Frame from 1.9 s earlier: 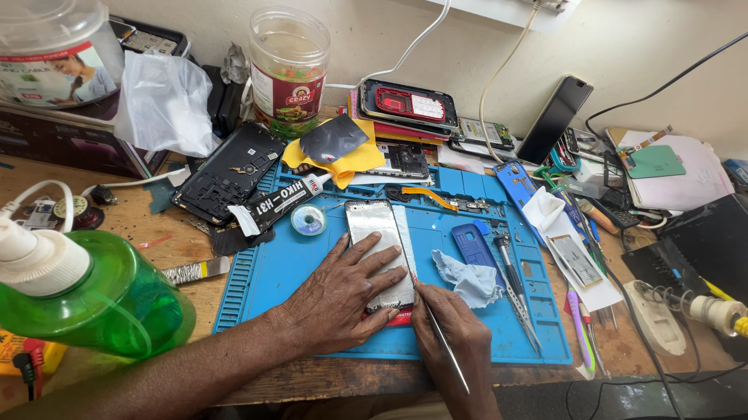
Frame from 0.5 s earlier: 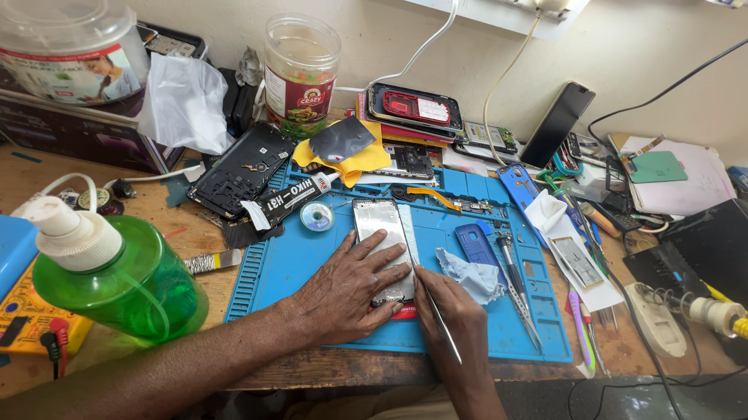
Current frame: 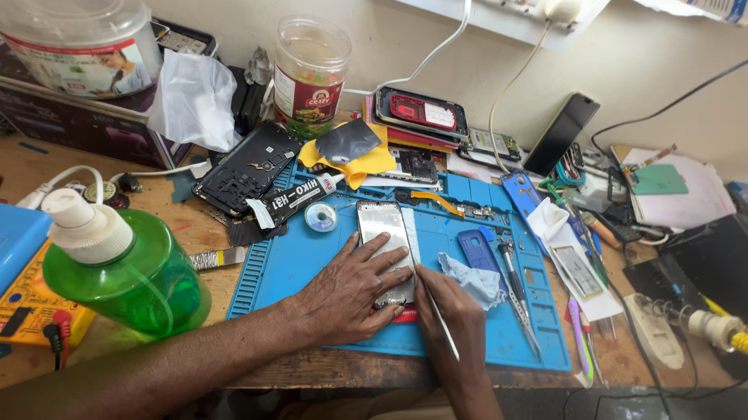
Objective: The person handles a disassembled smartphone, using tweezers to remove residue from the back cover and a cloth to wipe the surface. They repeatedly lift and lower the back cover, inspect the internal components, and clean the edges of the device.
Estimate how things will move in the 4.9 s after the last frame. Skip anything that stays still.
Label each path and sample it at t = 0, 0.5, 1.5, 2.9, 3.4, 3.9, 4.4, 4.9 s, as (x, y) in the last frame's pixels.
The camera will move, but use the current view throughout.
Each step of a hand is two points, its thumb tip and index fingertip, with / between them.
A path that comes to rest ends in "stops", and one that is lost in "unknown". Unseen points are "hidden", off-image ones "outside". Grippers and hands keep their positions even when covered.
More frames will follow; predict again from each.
metal tweezers: (439, 318) (440, 315) (440, 316) (438, 312) (438, 302) (437, 293) (434, 283) (431, 281)
right hand: (420, 286)/(420, 269) (419, 285)/(420, 265) (416, 285)/(419, 264) (415, 279)/(417, 262) (415, 272)/(416, 255) (413, 265)/(415, 246) (410, 257)/(412, 239) (409, 255)/(411, 236)

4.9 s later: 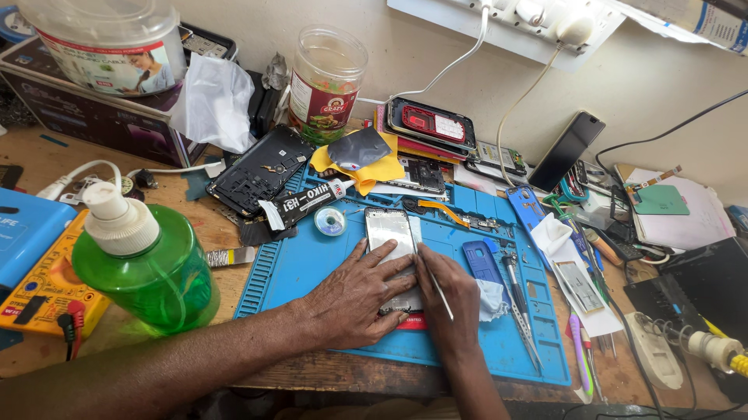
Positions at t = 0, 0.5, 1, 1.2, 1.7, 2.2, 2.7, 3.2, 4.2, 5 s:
metal tweezers: (438, 288) (458, 301) (448, 302) (447, 303) (445, 304) (439, 298) (439, 301) (438, 297) hidden (501, 283)
light blue cleaning cloth: (492, 299) (492, 299) (492, 299) (492, 299) (492, 299) (492, 299) (492, 299) (492, 299) (467, 284) (417, 295)
left hand: (401, 318)/(411, 277) (403, 322)/(408, 270) (403, 303)/(405, 254) (402, 303)/(404, 253) (402, 303)/(403, 253) (401, 302)/(403, 253) (401, 302)/(403, 253) (401, 304)/(403, 254) (408, 308)/(408, 253) (403, 312)/(406, 257)
right hand: (418, 262)/(420, 244) (429, 269)/(432, 256) (424, 268)/(425, 253) (422, 268)/(423, 254) (419, 268)/(422, 254) (418, 267)/(419, 250) (418, 266)/(420, 250) (418, 264)/(419, 246) (464, 280)/(481, 288) (431, 304)/(432, 296)

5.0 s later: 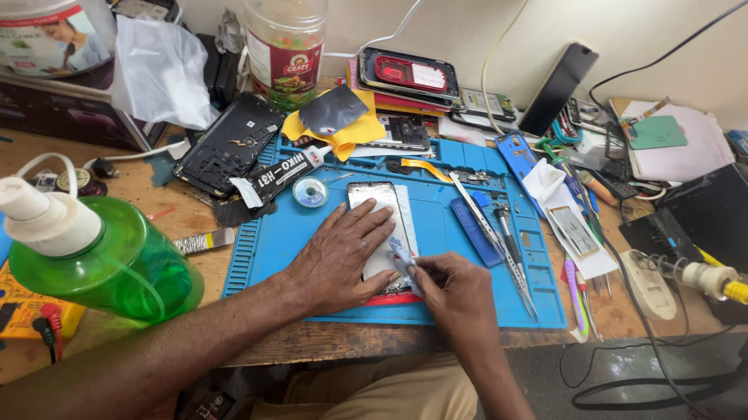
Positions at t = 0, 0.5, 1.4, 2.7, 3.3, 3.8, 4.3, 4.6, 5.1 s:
light blue cleaning cloth: (403, 259) (410, 261) (412, 238) (400, 199) (415, 266) (416, 267) (455, 286) (507, 299) (499, 311)
left hand: (390, 278)/(389, 222) (388, 277)/(385, 221) (390, 275)/(387, 220) (390, 274)/(387, 219) (392, 276)/(390, 219) (391, 279)/(390, 222) (393, 284)/(391, 226) (405, 281)/(413, 231) (456, 288)/(456, 298)
right hand: (419, 266)/(420, 259) (410, 257)/(419, 263) (409, 242)/(418, 246) (398, 213)/(413, 217) (411, 265)/(425, 270) (413, 269)/(424, 271) (459, 292)/(457, 289) (524, 300)/(518, 282) (540, 313)/(531, 291)

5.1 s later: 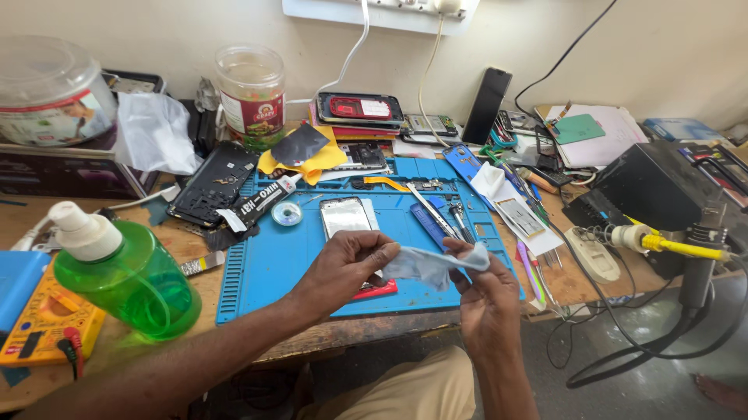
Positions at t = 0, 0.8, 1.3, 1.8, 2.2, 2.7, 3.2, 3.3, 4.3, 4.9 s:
light blue cleaning cloth: (432, 265) (399, 287) (335, 275) (37, 215) (53, 201) (25, 201) (16, 202) (16, 203) (394, 243) (362, 227)
left hand: (397, 252)/(401, 263) (381, 295)/(380, 277) (299, 303)/(332, 281) (133, 292)/outside (115, 275)/outside (107, 278)/outside (102, 279)/outside (102, 280)/outside (345, 281)/(349, 233) (354, 272)/(351, 233)
right hand: (468, 266)/(460, 251) (424, 300)/(425, 287) (355, 289)/(359, 253) (60, 218)/(32, 195) (65, 200)/(38, 167) (30, 194)/(34, 183) (14, 196)/(33, 174) (21, 197)/(37, 175) (404, 249)/(396, 230) (365, 221)/(365, 216)

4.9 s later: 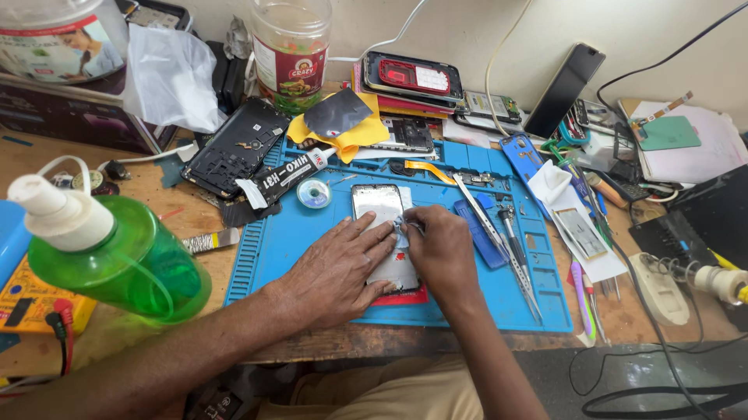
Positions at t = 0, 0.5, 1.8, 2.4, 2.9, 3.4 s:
light blue cleaning cloth: (402, 231) (397, 210) (444, 212) (505, 288) hidden hidden
left hand: (386, 287)/(388, 236) (384, 284)/(386, 232) (385, 281)/(388, 230) (412, 273)/(422, 228) unknown
right hand: (407, 225)/(408, 218) (401, 206)/(410, 209) (443, 216)/(442, 209) (566, 304)/(576, 286) (583, 322)/(574, 305) (579, 326)/(573, 312)

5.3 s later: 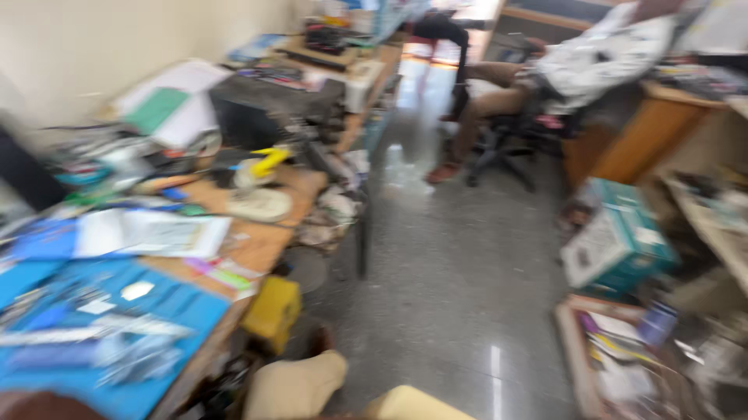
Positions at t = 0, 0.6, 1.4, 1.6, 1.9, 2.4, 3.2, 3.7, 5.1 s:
disassembled smartphone frame: hidden outside outside outside outside outside outside (11, 402) outside
left hand: (148, 365)/(148, 350) outside outside outside outside outside outside outside outside

